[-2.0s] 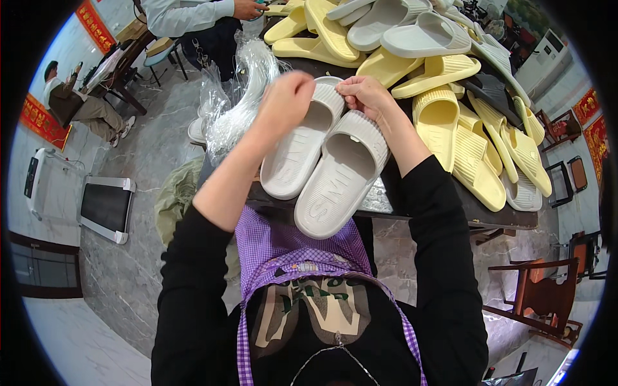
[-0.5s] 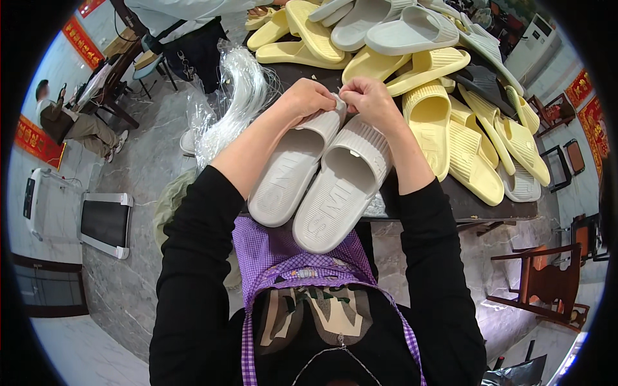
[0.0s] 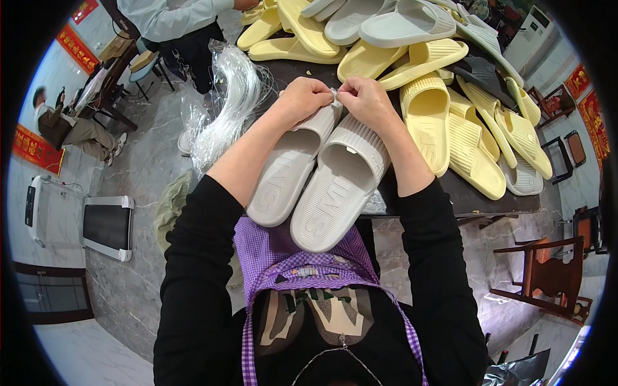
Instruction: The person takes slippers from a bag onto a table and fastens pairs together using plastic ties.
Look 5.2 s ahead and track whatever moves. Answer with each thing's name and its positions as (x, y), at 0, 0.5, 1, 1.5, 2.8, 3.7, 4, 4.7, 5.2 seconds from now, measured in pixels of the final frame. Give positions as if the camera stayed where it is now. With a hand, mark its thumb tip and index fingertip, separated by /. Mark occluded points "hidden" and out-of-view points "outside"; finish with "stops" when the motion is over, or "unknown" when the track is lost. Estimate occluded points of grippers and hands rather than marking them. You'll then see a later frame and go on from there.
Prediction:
left hand: (329, 99)/(329, 101) (333, 97)/(336, 97) (329, 91)/(332, 93) (334, 98)/(336, 103) (332, 100)/(333, 102) (332, 98)/(334, 100) (336, 93)/(336, 94) stops
right hand: (343, 94)/(343, 94) (345, 95)/(346, 94) (348, 95)/(349, 93) (347, 94)/(346, 91) (342, 98)/(341, 95) (340, 96)/(340, 97) (341, 94)/(342, 96) (341, 95)/(345, 99) (359, 90)/(357, 90)

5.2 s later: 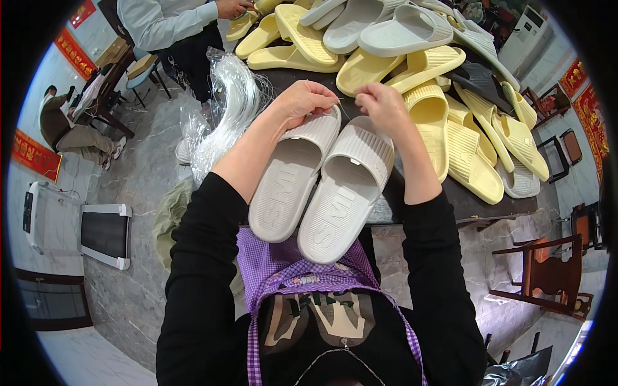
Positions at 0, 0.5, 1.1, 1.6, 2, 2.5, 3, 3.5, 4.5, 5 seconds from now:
light grey slipper: (294, 175) (296, 172) outside hidden hidden hidden hidden hidden hidden hidden
light grey slipper: (346, 190) (347, 188) outside hidden hidden hidden hidden hidden hidden hidden
yellow slipper: hidden hidden hidden hidden hidden hidden hidden hidden (118, 228) (176, 156)
yellow slipper: hidden hidden hidden hidden hidden hidden hidden hidden (144, 237) (184, 235)
green woven sack: (173, 216) (173, 216) (173, 216) (173, 216) (191, 220) (205, 230) (201, 231) (213, 233) (181, 239) (181, 239)
left hand: (335, 104)/(338, 102) (268, 219)/(260, 203) outside (207, 244)/(212, 242) (218, 232)/(218, 234) (238, 268)/(238, 267) (220, 262)/(221, 265) (226, 270)/(224, 267) (146, 240)/(134, 236) (162, 192)/(195, 161)
right hand: (357, 101)/(355, 101) (356, 256)/(349, 248) (496, 40)/(477, 39) (325, 207)/(318, 202) (329, 208)/(323, 204) (340, 201)/(341, 197) (347, 198)/(349, 190) (330, 195)/(331, 189) (306, 210)/(297, 205) (204, 112)/(206, 79)

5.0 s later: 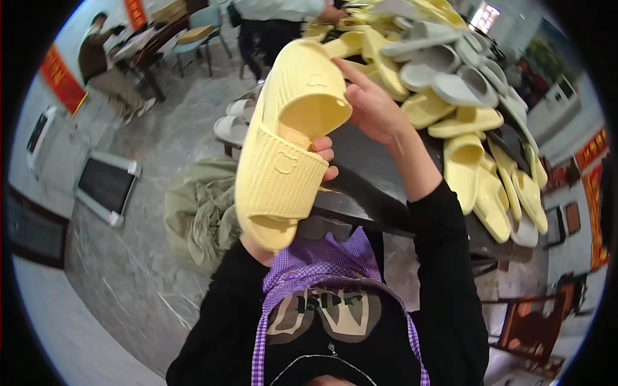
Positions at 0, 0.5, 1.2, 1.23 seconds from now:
yellow slipper: (297, 111) (403, 145) (403, 150) (401, 154)
yellow slipper: (278, 183) (365, 169) (412, 192) (413, 197)
left hand: (278, 135)/(319, 123) (323, 163)/(352, 162) (389, 102)/(390, 101) (390, 98)/(391, 98)
right hand: (348, 88)/(334, 65) (433, 137)/(423, 134) (453, 115)/(441, 100) (439, 115)/(430, 102)

